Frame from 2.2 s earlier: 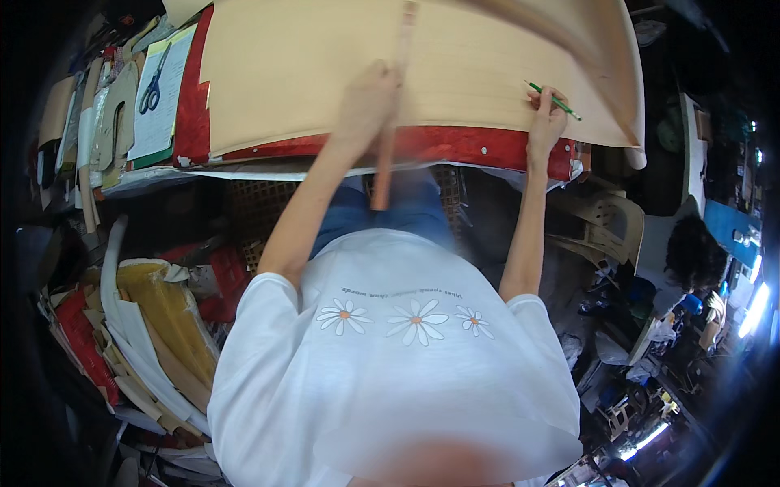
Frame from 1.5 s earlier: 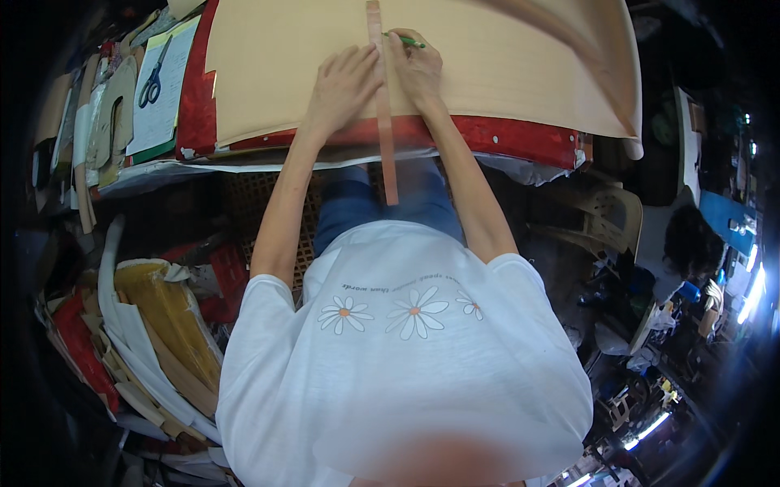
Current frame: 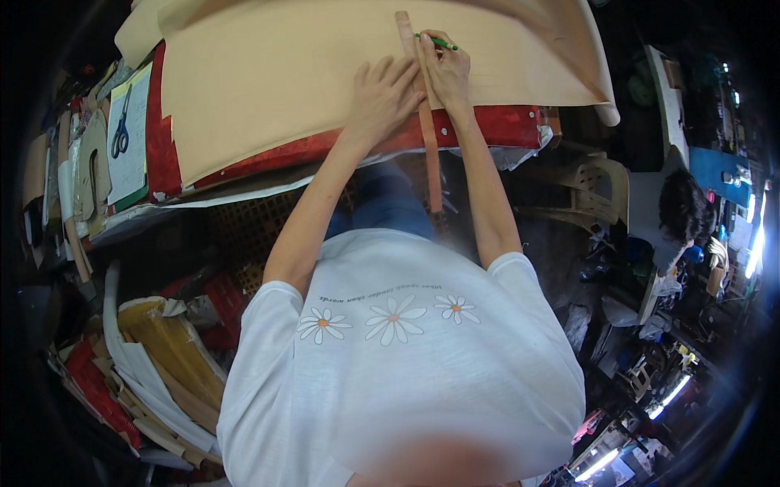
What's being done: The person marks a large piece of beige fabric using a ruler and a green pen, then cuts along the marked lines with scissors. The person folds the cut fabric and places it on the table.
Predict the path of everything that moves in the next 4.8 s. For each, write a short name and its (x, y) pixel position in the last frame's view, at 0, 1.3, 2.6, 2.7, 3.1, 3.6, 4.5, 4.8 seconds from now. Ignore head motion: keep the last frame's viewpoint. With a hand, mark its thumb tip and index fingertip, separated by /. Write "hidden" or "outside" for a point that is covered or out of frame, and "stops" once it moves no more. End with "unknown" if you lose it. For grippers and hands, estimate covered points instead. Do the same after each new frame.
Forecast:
large beige fabric sheet: (372, 55) (367, 46) (371, 76) stops
reddish-tan ruler strip: (424, 103) (289, 79) (355, 69) (355, 70) (358, 70) (357, 71) (355, 60) (353, 58)
green pen: (438, 43) (447, 103) (479, 71) (481, 70) (499, 70) (377, 41) (509, 44) (494, 28)
left hand: (421, 95)/(417, 64) (302, 82)/(320, 62) (447, 101)/(421, 58) (449, 100)/(423, 57) (449, 98)/(424, 58) (449, 101)/(424, 58) (447, 88)/(420, 47) (447, 87)/(420, 46)
right hand: (425, 37)/(424, 36) (447, 117)/(445, 109) (476, 75)/(473, 67) (478, 75)/(475, 65) (491, 59)/(489, 49) (359, 42)/(358, 41) (496, 34)/(491, 44) (481, 19)/(479, 24)

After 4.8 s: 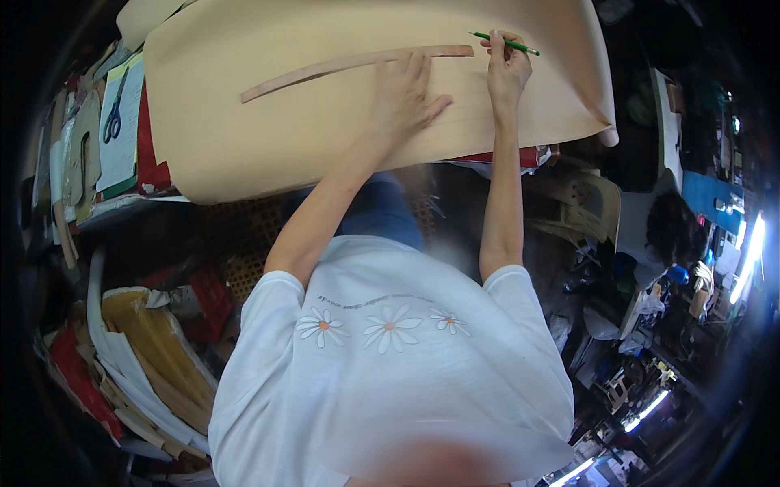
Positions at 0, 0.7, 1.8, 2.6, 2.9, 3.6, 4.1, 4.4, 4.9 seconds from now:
large beige fabric sheet: (372, 75) (372, 75) (356, 43) (378, 59) (373, 51) outside (472, 7) (472, 40) (386, 41)
reddish-tan ruler strip: (357, 60) (360, 61) (211, 115) (177, 201) (163, 213) (303, 172) (255, 125) (296, 73) (161, 156)
green pen: (506, 43) (457, 36) (421, 161) (414, 189) (441, 178) (637, 230) (566, 189) (449, 141) (618, 232)
left hand: (451, 98)/(427, 54) (451, 99)/(427, 54) (206, 104)/(206, 97) (177, 150)/(158, 156) (170, 169)/(169, 171) (341, 129)/(356, 125) (243, 60)/(261, 67) (288, 5)/(290, 15) (137, 85)/(170, 104)
right hand: (494, 33)/(490, 37) (442, 30)/(446, 37) (412, 167)/(410, 161) (409, 188)/(412, 188) (432, 174)/(433, 176) (627, 209)/(631, 216) (665, 238)/(662, 230) (431, 155)/(463, 131) (609, 200)/(618, 218)

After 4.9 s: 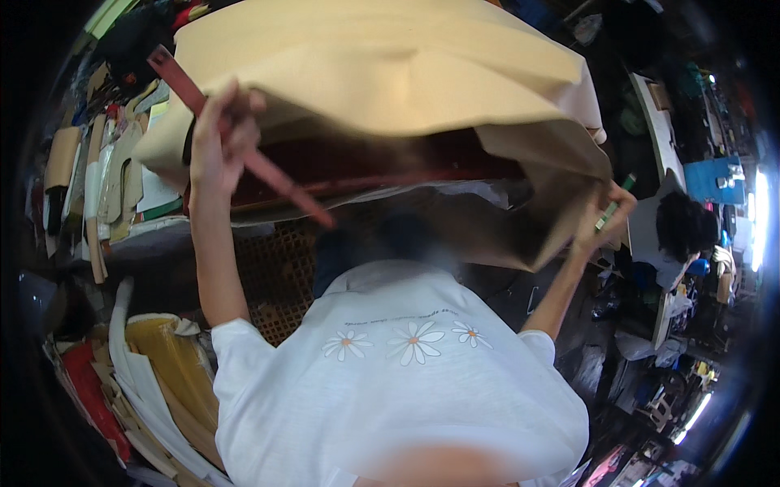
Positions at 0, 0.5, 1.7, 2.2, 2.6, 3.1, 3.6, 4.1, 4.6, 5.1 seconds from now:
large beige fabric sheet: (402, 79) (362, 155) (369, 160) (372, 140) (359, 125) stops
reddish-tan ruler strip: (238, 146) (316, 305) (267, 82) (254, 76) (277, 86) (345, 107) (346, 98) (347, 102) stops
green pen: (614, 203) (539, 280) (556, 118) (552, 92) (465, 117) (247, 191) (220, 176) (318, 99) (359, 80) (355, 34)
left hand: (226, 88)/(251, 107) (321, 275)/(361, 310) (313, 51)/(311, 32) (329, 31)/(323, 13) (286, 83)/(280, 78) (350, 114)/(349, 102) (350, 118)/(347, 103) (352, 125)/(346, 109) stops
right hand: (599, 179)/(610, 191) (545, 281)/(544, 273) (548, 114)/(554, 112) (544, 89)/(552, 85) (451, 111)/(462, 100) (178, 220)/(222, 218) (165, 190)/(188, 180) (271, 115)/(259, 132) (345, 81)/(349, 90) (354, 22)/(357, 26)

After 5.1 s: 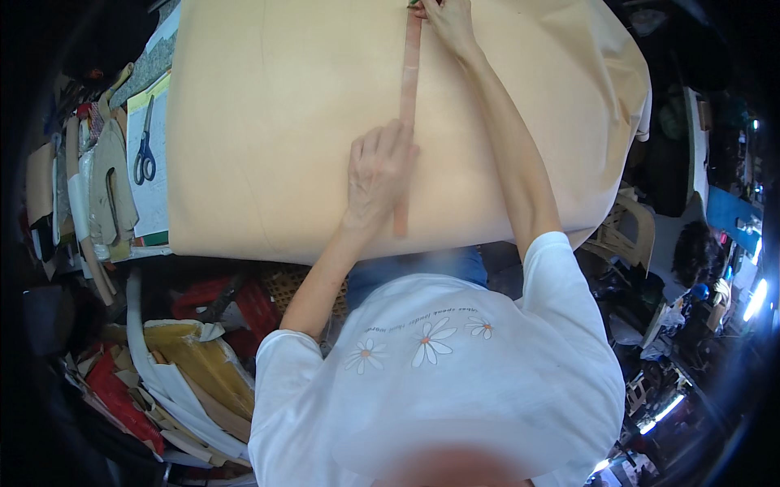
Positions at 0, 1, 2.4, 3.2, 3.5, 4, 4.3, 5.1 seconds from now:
reddish-tan ruler strip: (407, 119) (406, 117) (422, 114) (436, 106) (435, 106) (434, 105) (447, 103) (448, 108)
green pen: (416, 4) (431, 26) hidden (467, 5) (472, 38) (478, 124) (516, 22) (482, 64)
left hand: (414, 150)/(410, 124) (398, 121)/(406, 49) (411, 120)/(420, 42) (430, 121)/(439, 41) (428, 122)/(437, 42) (426, 119)/(437, 42) (439, 120)/(452, 42) (437, 119)/(450, 44)
right hand: outside (415, 26)/(421, 33) (436, 5)/(439, 14) outside/(469, 3) outside (464, 113)/(463, 120) (506, 15)/(496, 22) (468, 61)/(468, 68)

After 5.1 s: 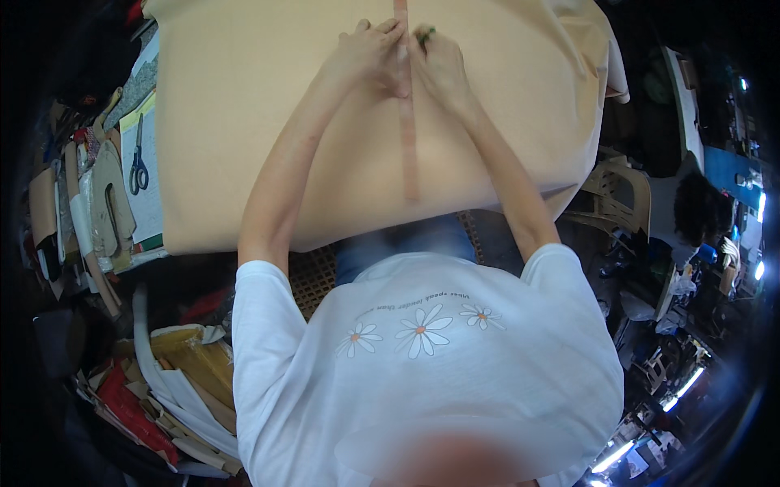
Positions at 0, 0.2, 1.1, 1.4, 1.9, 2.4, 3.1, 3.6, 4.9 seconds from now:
reddish-tan ruler strip: (405, 85) (406, 83) (418, 85) (418, 82) (431, 85) (432, 86) (442, 86) (442, 90) (454, 86)
green pen: (425, 37) (449, 79) (430, 3) (456, 84) outside (455, 16) outside (461, 13) (472, 10)
left hand: (395, 97)/(398, 27) (399, 97)/(402, 26) (410, 99)/(412, 27) (410, 99)/(414, 27) (424, 96)/(425, 30) (423, 99)/(426, 28) (436, 101)/(438, 33) (435, 99)/(438, 33) (446, 97)/(449, 33)
right hand: (410, 36)/(415, 43) (432, 71)/(433, 80) outside/(427, 9) (444, 76)/(444, 86) outside (441, 17)/(443, 27) outside (450, 12)/(453, 23) (463, 1)/(465, 11)

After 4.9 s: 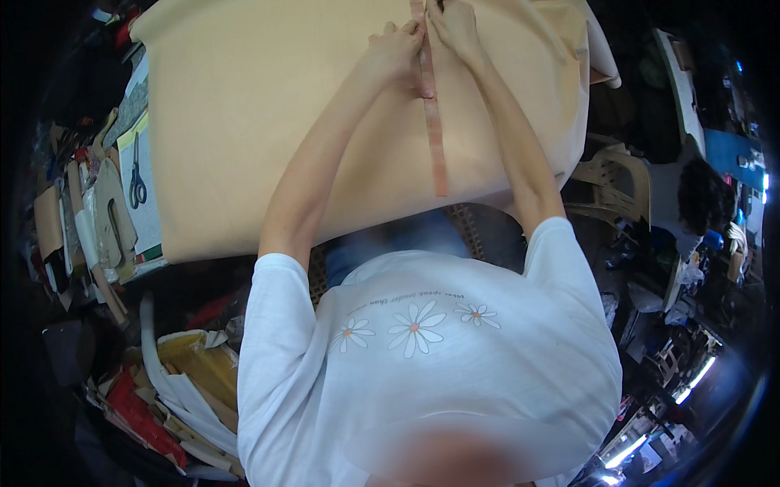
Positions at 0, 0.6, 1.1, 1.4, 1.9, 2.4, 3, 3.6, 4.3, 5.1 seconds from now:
reddish-tan ruler strip: (428, 83) (382, 121) (280, 143) (279, 143) (279, 144) (275, 147) (247, 150) (148, 176) (147, 167) (147, 167)
green pen: (440, 5) (490, 124) (370, 92) (388, 91) (415, 91) (417, 95) (474, 91) (381, 78) hidden hidden
blue-handled scissors: (136, 178) (136, 178) (136, 178) (136, 178) (136, 178) (136, 178) (136, 178) (136, 178) (144, 192) (313, 156)
left hand: (420, 94)/(419, 31) (387, 135)/(370, 95) (283, 139)/(251, 125) (283, 140)/(251, 126) (282, 141)/(251, 126) (277, 145)/(250, 127) (256, 146)/(243, 137) (149, 176)/(140, 168) (147, 169)/(142, 162) (294, 139)/(310, 114)
right hand: outside/(433, 6) (481, 113)/(479, 107) (358, 85)/(358, 88) (379, 82)/(375, 84) (404, 81)/(404, 82) (407, 86)/(409, 85) (463, 74)/(463, 65) (357, 68)/(367, 58) (160, 142)/(149, 135) (344, 190)/(330, 203)

